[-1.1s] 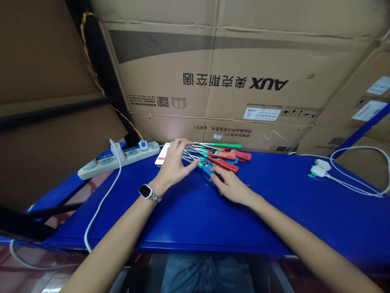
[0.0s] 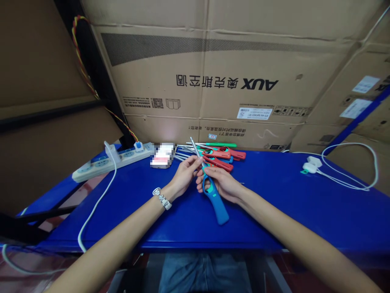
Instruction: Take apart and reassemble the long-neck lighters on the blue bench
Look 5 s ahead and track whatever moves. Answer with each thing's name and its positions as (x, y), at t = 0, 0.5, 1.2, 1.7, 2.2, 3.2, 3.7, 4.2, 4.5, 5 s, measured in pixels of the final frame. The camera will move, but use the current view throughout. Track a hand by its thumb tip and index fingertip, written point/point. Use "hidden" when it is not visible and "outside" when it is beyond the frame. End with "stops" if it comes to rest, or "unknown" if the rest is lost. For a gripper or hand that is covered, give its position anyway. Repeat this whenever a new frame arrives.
blue long-neck lighter: (213, 194) (223, 194) (218, 198) (220, 194) (220, 196) (216, 181) (208, 169) (205, 167) (204, 168) (209, 170)
small green lighter collar: (204, 165) (196, 160) (187, 154) (184, 150) (181, 149) (190, 170) (194, 180) stops
left hand: (205, 159)/(202, 165) (207, 166)/(207, 169) (185, 145)/(192, 149) (186, 147)/(183, 148) (183, 146)/(181, 153) (210, 169)/(210, 167) (202, 158)/(200, 161) (204, 164)/(199, 159) (205, 165)/(201, 162) (207, 167)/(207, 168)
right hand: (201, 169)/(202, 176) (204, 163)/(201, 173) (200, 171)/(200, 181) (201, 171)/(202, 180) (200, 173)/(201, 183) (205, 168)/(201, 156) (206, 174)/(204, 161) (207, 172)/(205, 166) (207, 172)/(203, 167) (214, 164)/(208, 164)

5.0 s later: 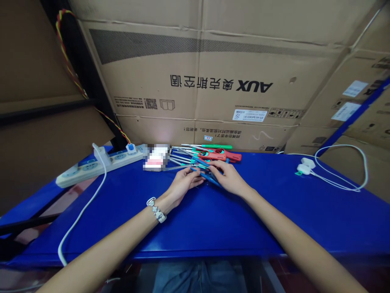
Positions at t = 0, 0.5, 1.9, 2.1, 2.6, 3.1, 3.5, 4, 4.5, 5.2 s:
blue long-neck lighter: (204, 173) (205, 183) stops
blue lighter casing half: hidden (183, 182) (199, 180) (196, 179) (194, 166) (213, 144) hidden hidden hidden hidden
blue lighter casing half: hidden (203, 166) (214, 152) (206, 157) (203, 162) (225, 163) (248, 150) (239, 153) (241, 154) (244, 157)
left hand: (203, 170)/(202, 170) (187, 155)/(191, 156) (198, 180)/(203, 178) (200, 180)/(202, 176) (204, 145)/(200, 150) (217, 139)/(222, 148) (229, 150)/(229, 146) (229, 156)/(229, 151) (205, 157)/(209, 159) (196, 173)/(203, 164)
right hand: (209, 167)/(203, 166) (208, 168)/(203, 167) (218, 157)/(213, 155) (214, 162)/(209, 158) (204, 168)/(204, 164) (224, 170)/(222, 158) (250, 157)/(250, 150) (240, 158)/(235, 152) (232, 156)/(227, 153) (206, 176)/(210, 172)

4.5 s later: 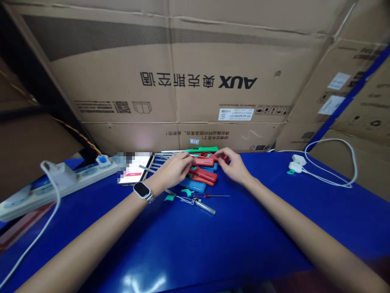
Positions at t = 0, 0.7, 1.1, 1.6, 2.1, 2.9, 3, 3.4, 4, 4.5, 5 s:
blue long-neck lighter: (190, 185) (189, 180) (179, 209) (184, 214) (182, 204) (176, 212) (176, 212) (185, 211) (182, 204) stops
small purple and red screwdriver: (208, 196) hidden hidden (204, 192) (205, 188) (198, 186) (196, 188) (197, 175) (198, 178) (197, 181) (194, 181)
left hand: (190, 165)/(195, 166) (179, 184)/(187, 173) (179, 220)/(178, 206) (184, 225)/(182, 210) (187, 214)/(182, 202) (172, 194)/(175, 195) (171, 196)/(172, 196) (196, 217)/(195, 202) (191, 209)/(190, 199) (190, 209)/(191, 197) (191, 210)/(190, 202)
right hand: (220, 160)/(214, 157) (192, 186)/(195, 182) (186, 216)/(189, 209) (203, 195)/(202, 193) (208, 194)/(206, 191) (200, 190)/(201, 190) (197, 193)/(198, 193) (195, 177)/(198, 178) (191, 181)/(200, 178) (190, 186)/(198, 181) (190, 184)/(189, 183)

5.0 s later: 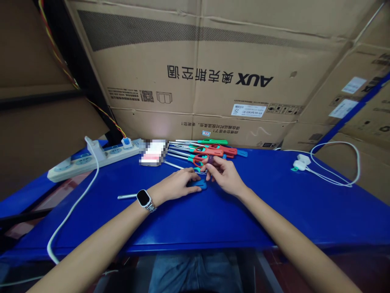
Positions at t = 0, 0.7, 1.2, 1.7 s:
blue long-neck lighter: (194, 185) (194, 185) (179, 187) (179, 187)
left hand: (203, 189)/(201, 184) (202, 190)/(202, 184) (209, 160)/(211, 154) (206, 158)/(210, 159)

